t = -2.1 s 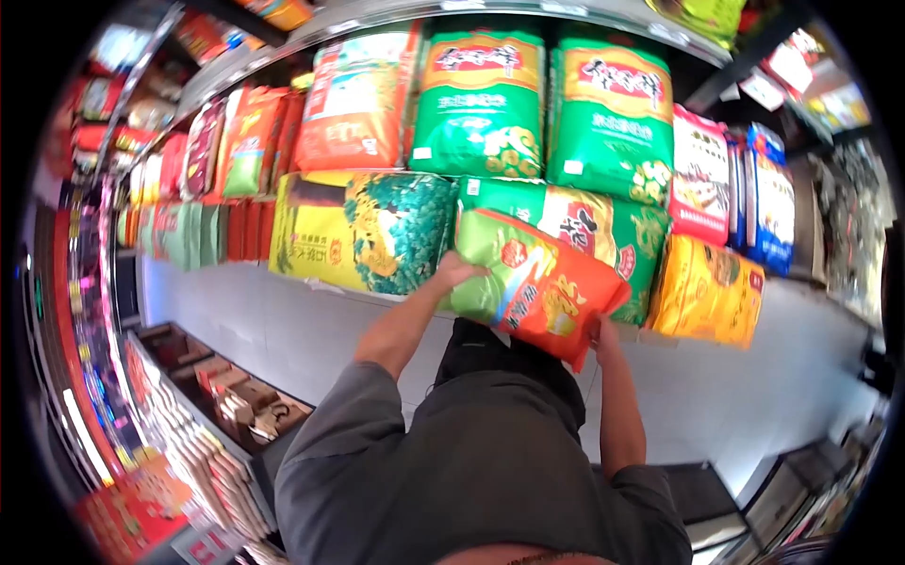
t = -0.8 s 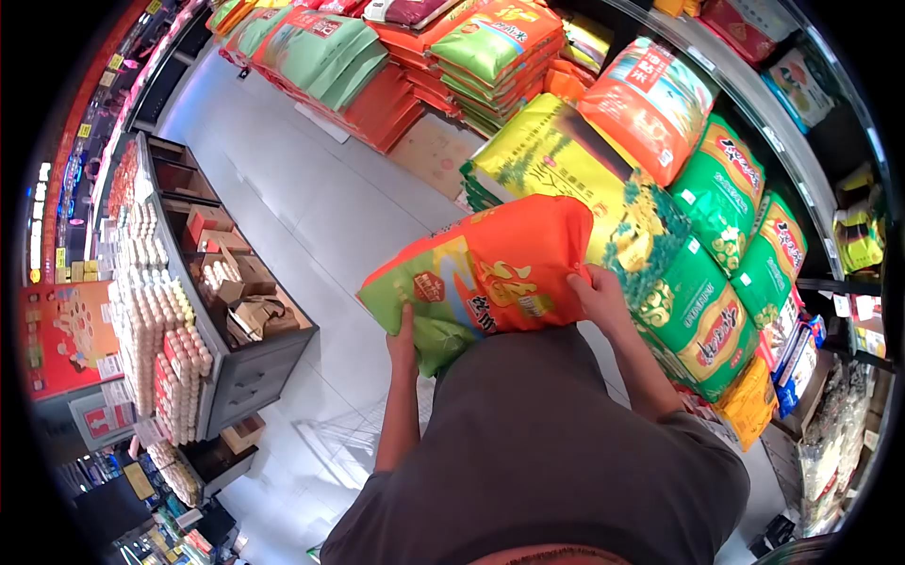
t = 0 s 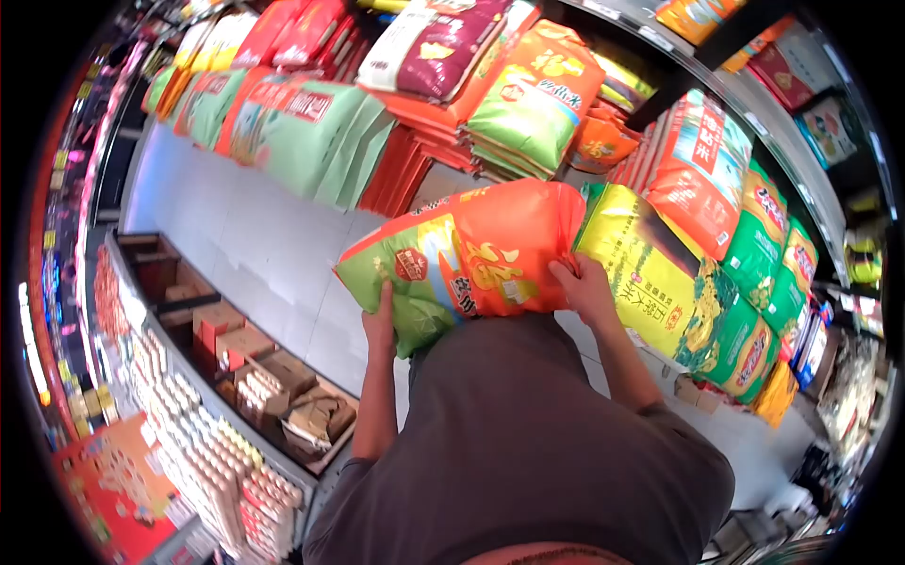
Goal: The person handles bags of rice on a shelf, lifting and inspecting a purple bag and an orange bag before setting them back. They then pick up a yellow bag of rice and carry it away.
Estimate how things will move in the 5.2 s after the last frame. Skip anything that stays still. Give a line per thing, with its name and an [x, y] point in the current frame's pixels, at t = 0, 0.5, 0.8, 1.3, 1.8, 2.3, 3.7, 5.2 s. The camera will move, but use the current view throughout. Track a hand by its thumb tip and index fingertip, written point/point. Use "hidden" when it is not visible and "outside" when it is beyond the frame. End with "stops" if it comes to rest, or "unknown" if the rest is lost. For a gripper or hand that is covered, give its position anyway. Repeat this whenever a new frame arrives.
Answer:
orange and green rice bag: [461, 263] [510, 178] [535, 119] [537, 87] [539, 84] [546, 76] stops
left hand: [387, 280]/[388, 279] [436, 160]/[435, 165] [463, 111]/[471, 130] [499, 110]/[501, 133] [507, 104]/[515, 104] [510, 138]/[510, 138] [328, 218]/[334, 215] outside
right hand: [555, 262]/[562, 269] [597, 185]/[602, 197] [596, 67]/[606, 80] [556, 33]/[560, 24] [561, 27]/[565, 31] [538, 30]/[536, 15] [390, 184]/[403, 174] outside

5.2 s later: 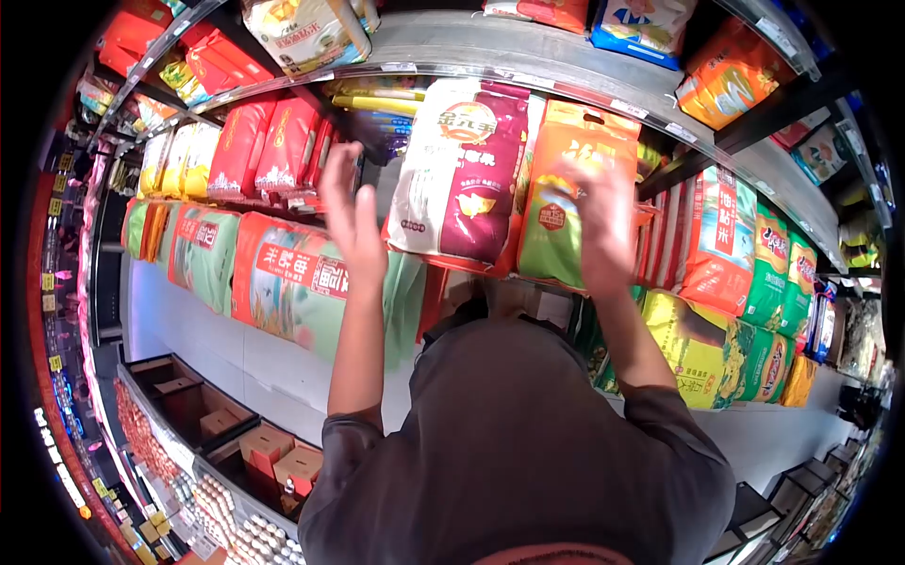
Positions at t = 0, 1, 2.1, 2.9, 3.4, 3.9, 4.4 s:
purple and white rice bag: [460, 169] [463, 167] [457, 180] [455, 179] [459, 223] [454, 193] outside
left hand: [372, 191]/[344, 161] [425, 161]/[422, 165] [418, 186]/[413, 193] [422, 160]/[432, 176] [412, 207]/[400, 222] [389, 196]/[394, 211] outside
right hand: [583, 192]/[580, 169] [484, 166]/[513, 184] [479, 187]/[483, 194] [481, 169]/[486, 188] [502, 218]/[500, 225] [501, 190]/[503, 195] outside

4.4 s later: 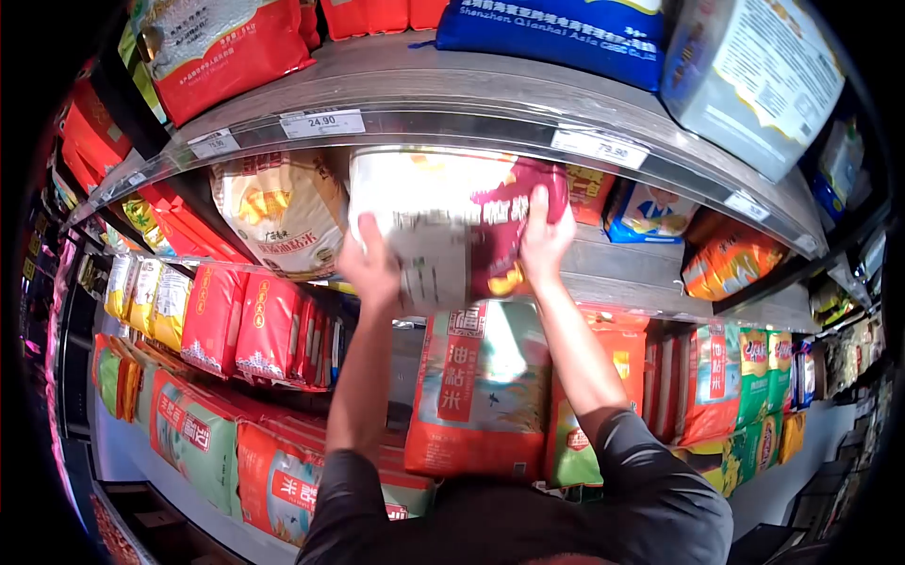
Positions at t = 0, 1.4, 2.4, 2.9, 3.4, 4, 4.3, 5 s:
purple and white rice bag: [455, 226] [420, 167] [429, 171] [439, 172] stops
left hand: [369, 208]/[381, 211] [454, 205]/[423, 210] [454, 198]/[424, 201] [477, 354]/[469, 332] [408, 529]/[412, 526] [403, 562]/[369, 554] [405, 562]/[363, 551] outside
right hand: [533, 186]/[528, 178] [421, 127]/[421, 121] [455, 110]/[460, 105] [490, 454]/[488, 431] [544, 522]/[544, 517] outside [512, 561]/[514, 556] outside

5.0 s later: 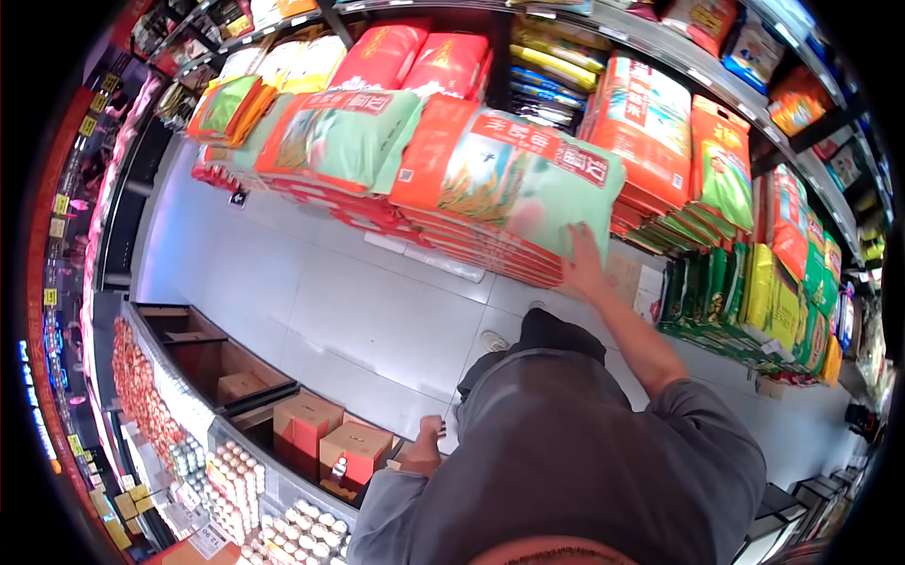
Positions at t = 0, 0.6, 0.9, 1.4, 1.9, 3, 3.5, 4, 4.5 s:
left hand: [439, 410]/[441, 411] [393, 286]/[398, 286] [359, 260]/[365, 259] [313, 302]/[318, 303] [264, 279]/[270, 279] [226, 238]/[232, 240] [192, 148]/[196, 150] [205, 97]/[209, 91] [220, 83]/[227, 80]
right hand: [568, 252]/[572, 221] [585, 171]/[604, 168] [515, 141]/[532, 126] [441, 108]/[453, 92] [317, 127]/[323, 107] [283, 137]/[291, 121] [302, 117]/[312, 107] [243, 72]/[253, 74] [235, 78]/[245, 82]

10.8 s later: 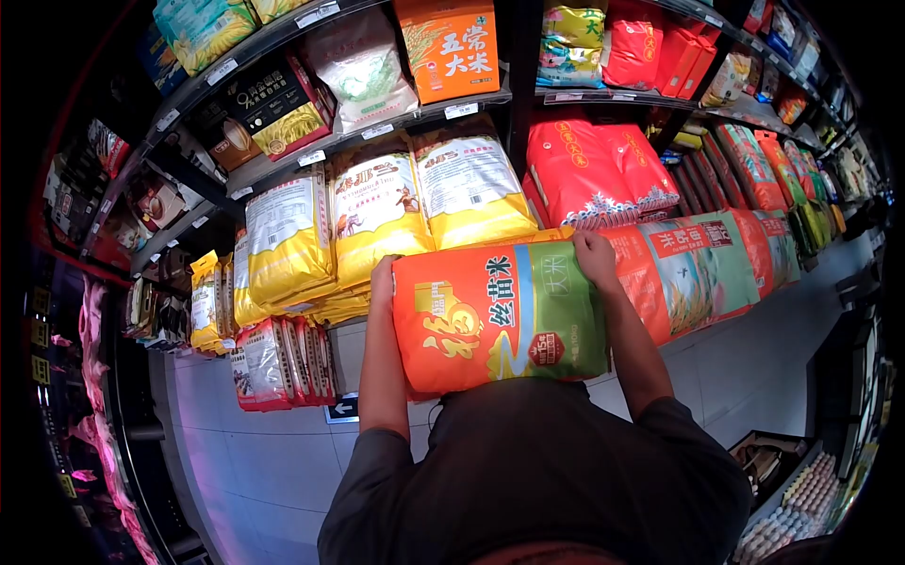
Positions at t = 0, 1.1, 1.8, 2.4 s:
right hand: [577, 230]/[577, 235] [577, 229]/[578, 238] [578, 230]/[576, 237] [594, 272]/[618, 250]

